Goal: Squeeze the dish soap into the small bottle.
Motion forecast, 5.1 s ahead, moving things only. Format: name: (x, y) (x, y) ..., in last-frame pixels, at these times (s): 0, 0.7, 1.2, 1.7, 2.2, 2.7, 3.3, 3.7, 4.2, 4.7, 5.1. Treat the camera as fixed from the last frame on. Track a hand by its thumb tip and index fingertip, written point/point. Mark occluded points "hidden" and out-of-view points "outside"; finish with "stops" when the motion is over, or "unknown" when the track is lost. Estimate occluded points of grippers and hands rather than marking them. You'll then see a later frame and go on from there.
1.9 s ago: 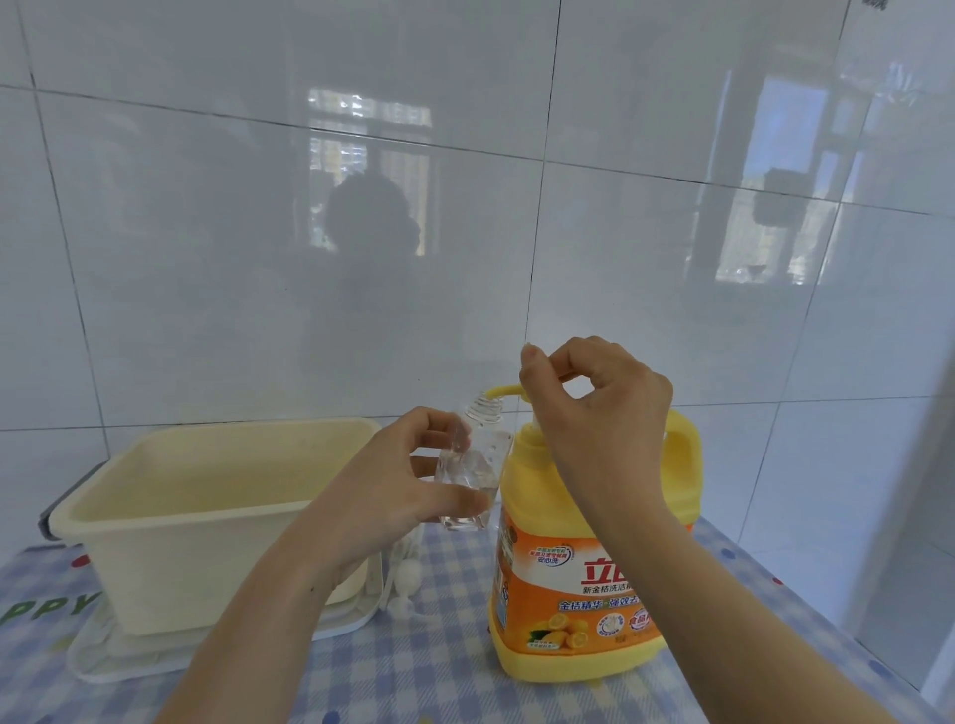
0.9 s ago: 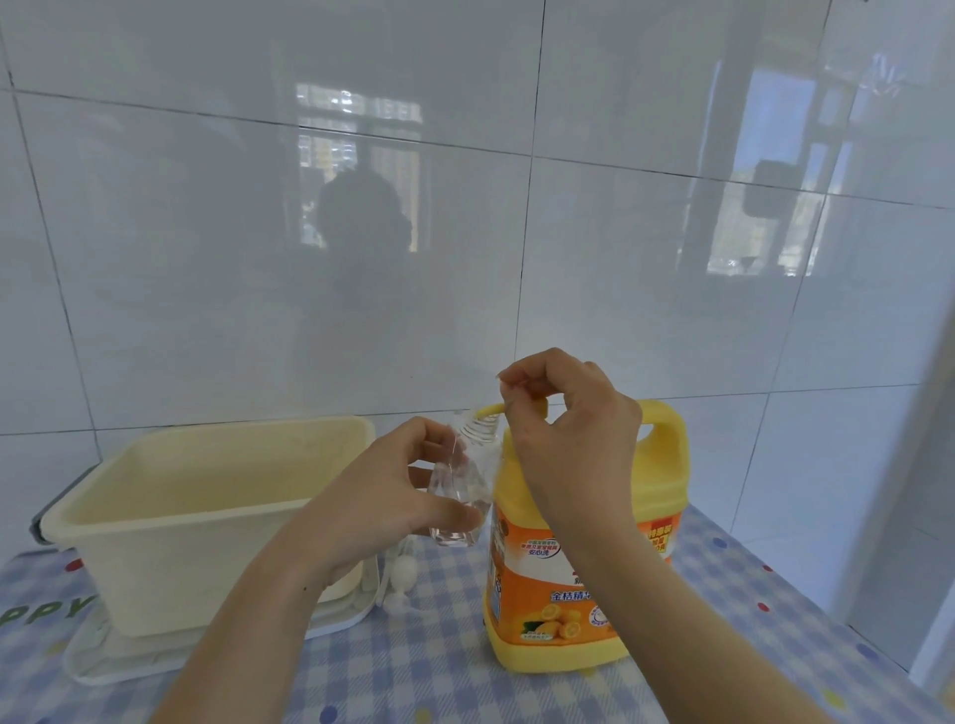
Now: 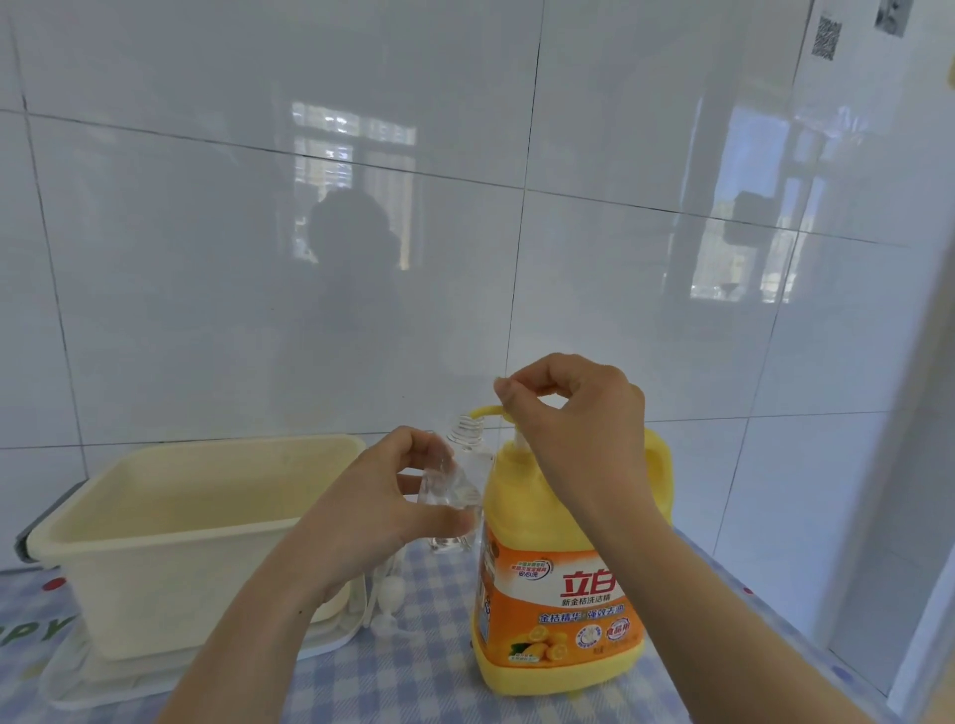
small clear plastic bottle: (452, 484) (458, 487) (458, 505) (459, 504) (457, 484) (457, 488) (456, 496) (457, 495) (454, 482) (454, 481) (456, 496)
yellow pump head of the dish soap jug: (521, 412) (520, 414) (521, 439) (521, 436) (522, 409) (521, 420) (522, 433) (523, 433) (521, 408) (521, 411) (521, 429)
left hand: (478, 520)/(456, 462) (478, 524)/(455, 463) (480, 551)/(459, 482) (483, 552)/(462, 480) (485, 521)/(456, 458) (485, 529)/(457, 462) (474, 538)/(456, 473) (475, 535)/(457, 470) (465, 521)/(451, 460) (465, 518)/(451, 456) (481, 541)/(461, 472)
right hand: (503, 373)/(504, 386) (500, 395)/(502, 410) (505, 422)/(509, 442) (506, 416)/(511, 437) (507, 384)/(509, 406) (505, 399)/(508, 421) (506, 412)/(509, 434) (505, 413)/(507, 432) (507, 384)/(511, 405) (505, 387)/(509, 407) (503, 413)/(511, 435)

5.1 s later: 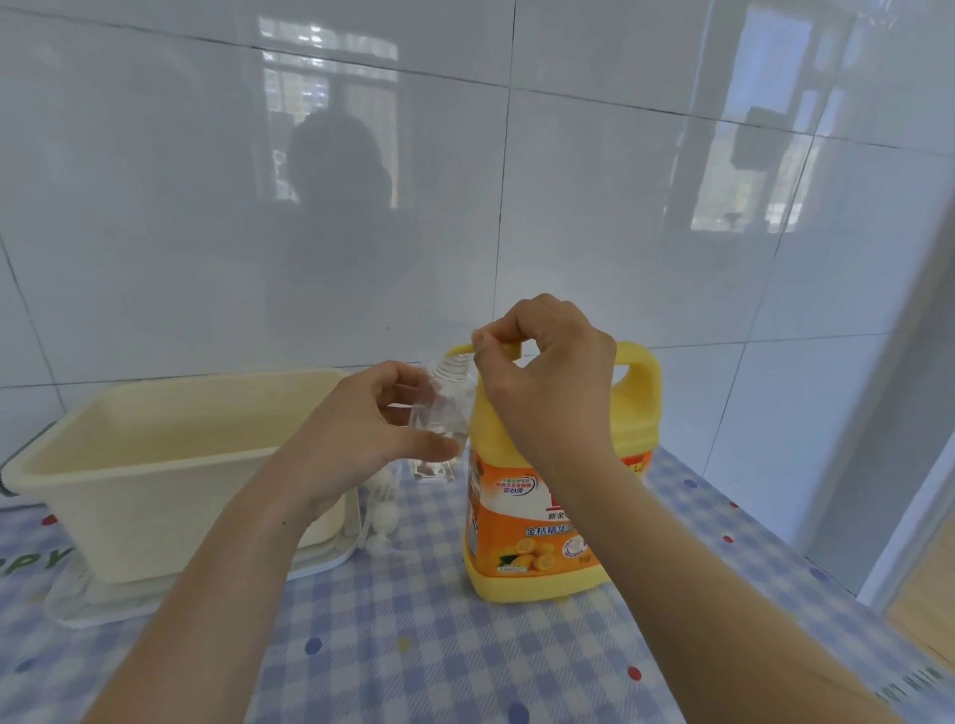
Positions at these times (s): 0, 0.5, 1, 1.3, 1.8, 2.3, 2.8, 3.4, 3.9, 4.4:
yellow pump head of the dish soap jug: (504, 348) (503, 348) (501, 327) (501, 325) (500, 342) (503, 349) (501, 346) (506, 325) (504, 333) (505, 350)
left hand: (466, 461)/(445, 397) (465, 458)/(446, 396) (449, 453)/(434, 391) (456, 447)/(440, 385) (461, 453)/(441, 386) (454, 456)/(439, 392) (448, 456)/(434, 390) (456, 439)/(436, 379) (457, 443)/(435, 382) (459, 458)/(443, 395)
right hand: (485, 331)/(494, 354) (490, 328)/(496, 350) (486, 303)/(491, 325) (486, 299)/(491, 324) (484, 324)/(493, 348) (485, 331)/(492, 355) (487, 329)/(494, 354) (484, 295)/(491, 322) (485, 314)/(490, 336) (487, 331)/(494, 356)

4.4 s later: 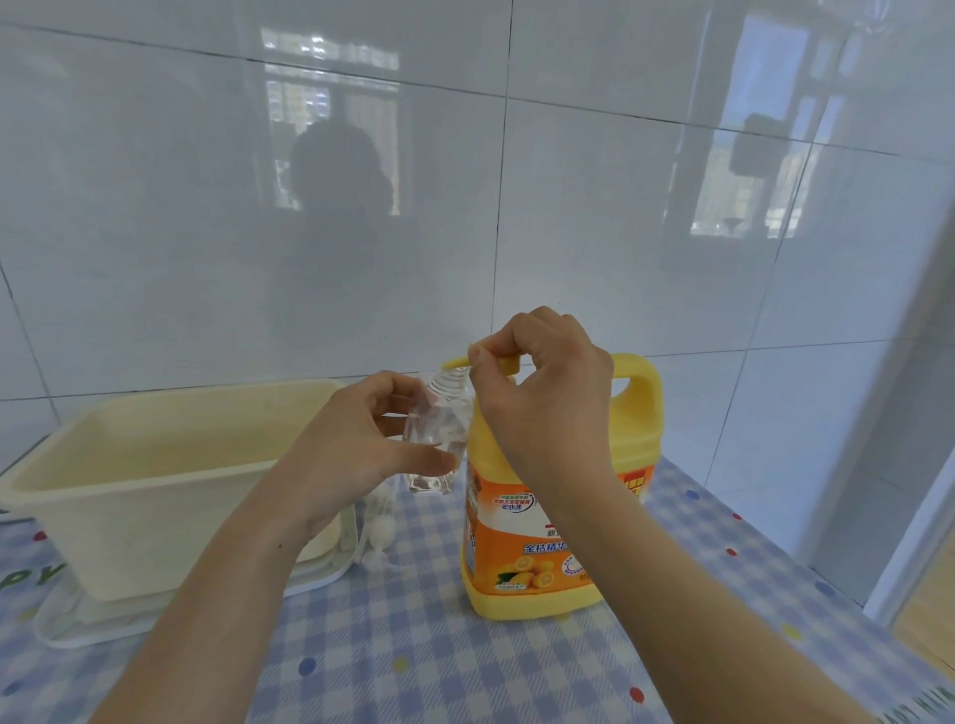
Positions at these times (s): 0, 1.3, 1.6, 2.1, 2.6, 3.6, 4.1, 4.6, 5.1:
yellow pump head of the dish soap jug: (501, 361) (500, 341) (500, 361) (501, 361) (501, 340) (501, 360) (500, 361) (500, 347) (501, 337)
right hand: (484, 343)/(491, 368) (484, 320)/(487, 340) (483, 345)/(491, 366) (482, 344)/(488, 365) (487, 321)/(488, 343) (482, 343)/(490, 365) (482, 344)/(490, 364) (483, 327)/(491, 351) (484, 310)/(489, 335)

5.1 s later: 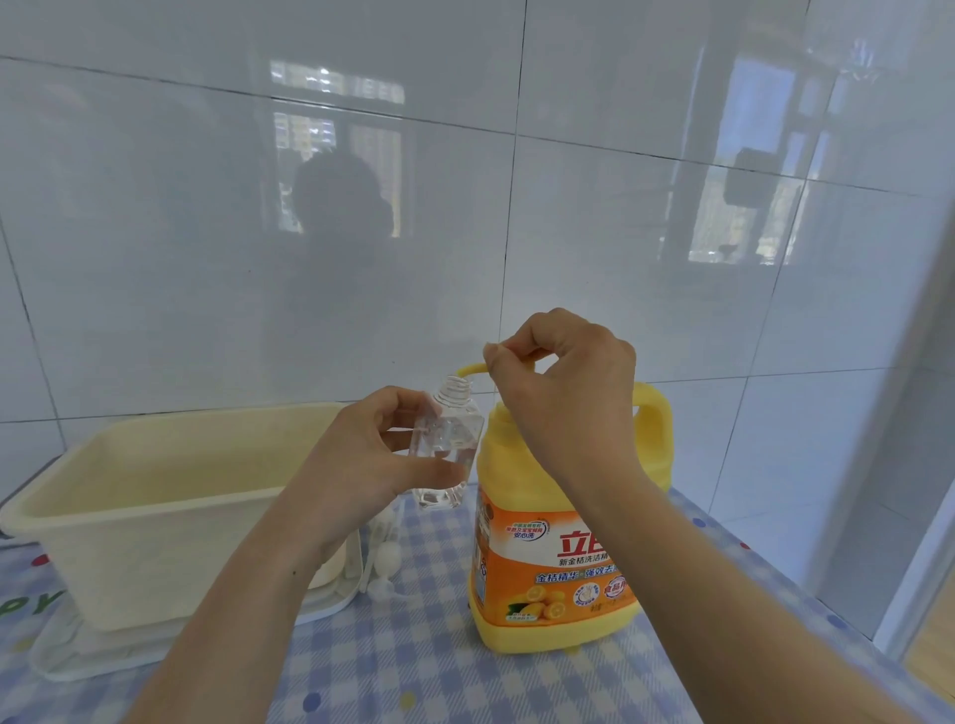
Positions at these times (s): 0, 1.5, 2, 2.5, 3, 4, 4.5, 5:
yellow pump head of the dish soap jug: (515, 366) (515, 382) (513, 366) (510, 378) (514, 388) (512, 367) (510, 368) (513, 390)
right hand: (498, 339)/(503, 364) (497, 361)/(504, 387) (492, 336)/(498, 362) (494, 360)/(501, 383) (494, 368)/(501, 396) (499, 335)/(504, 361) (493, 338)/(502, 366) (494, 370)/(505, 398)

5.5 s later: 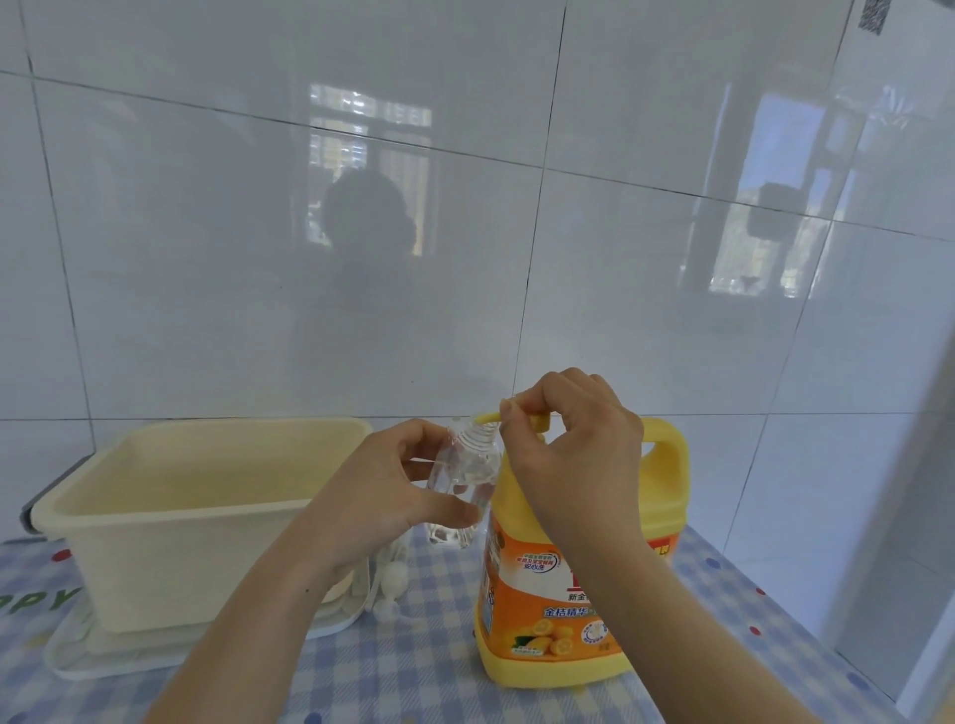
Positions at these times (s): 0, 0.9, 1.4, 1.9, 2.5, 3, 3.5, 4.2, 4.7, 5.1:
small clear plastic bottle: (463, 484) (462, 464) (461, 475) (458, 487) (458, 479) (462, 468) (463, 471) (461, 487) (460, 477) (464, 468)
yellow pump head of the dish soap jug: (531, 419) (530, 399) (530, 405) (531, 427) (533, 411) (532, 397) (534, 402) (531, 426) (534, 402) (533, 398)
left hand: (479, 525)/(465, 455) (489, 505)/(463, 434) (485, 512)/(464, 442) (473, 528)/(463, 454) (474, 518)/(462, 448) (475, 507)/(462, 441) (489, 509)/(464, 440) (478, 522)/(467, 455) (478, 524)/(464, 451) (487, 504)/(464, 438)
right hand: (514, 399)/(522, 425) (528, 363)/(527, 380) (519, 388)/(527, 408) (520, 413)/(527, 435) (523, 393)/(532, 415) (519, 365)/(525, 387) (516, 375)/(527, 401) (516, 406)/(526, 431) (519, 376)/(526, 402) (523, 363)/(526, 387)

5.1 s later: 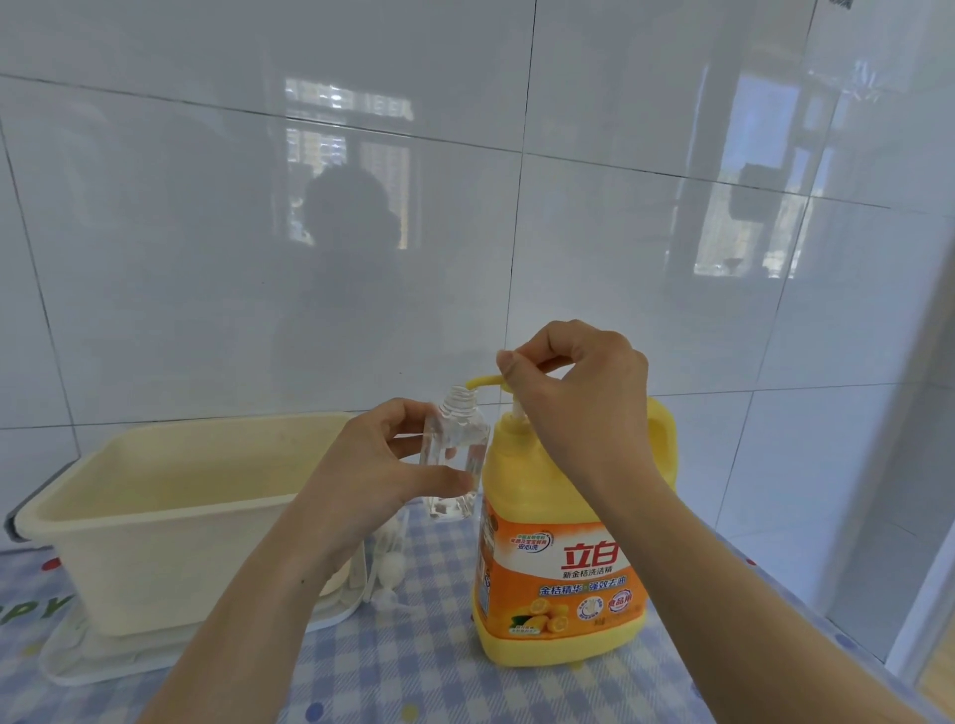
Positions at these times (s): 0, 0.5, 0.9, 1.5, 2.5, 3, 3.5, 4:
small clear plastic bottle: (454, 454) (452, 458) (452, 474) (456, 472) (457, 457) (452, 472) (459, 481) (458, 478)
yellow pump head of the dish soap jug: (519, 381) (518, 383) (517, 410) (519, 407) (517, 381) (518, 400) stops
left hand: (478, 488)/(453, 424) (469, 492)/(450, 431) (474, 514)/(455, 446) (468, 510)/(456, 443) (472, 489)/(461, 431) (468, 504)/(458, 442) (473, 518)/(462, 456) (478, 515)/(464, 452)
right hand: (507, 346)/(511, 370) (502, 356)/(511, 378) (504, 389)/(515, 413) (506, 387)/(515, 411) (506, 348)/(511, 369) (502, 374)/(511, 394) (506, 390)/(513, 413) (505, 383)/(512, 407)

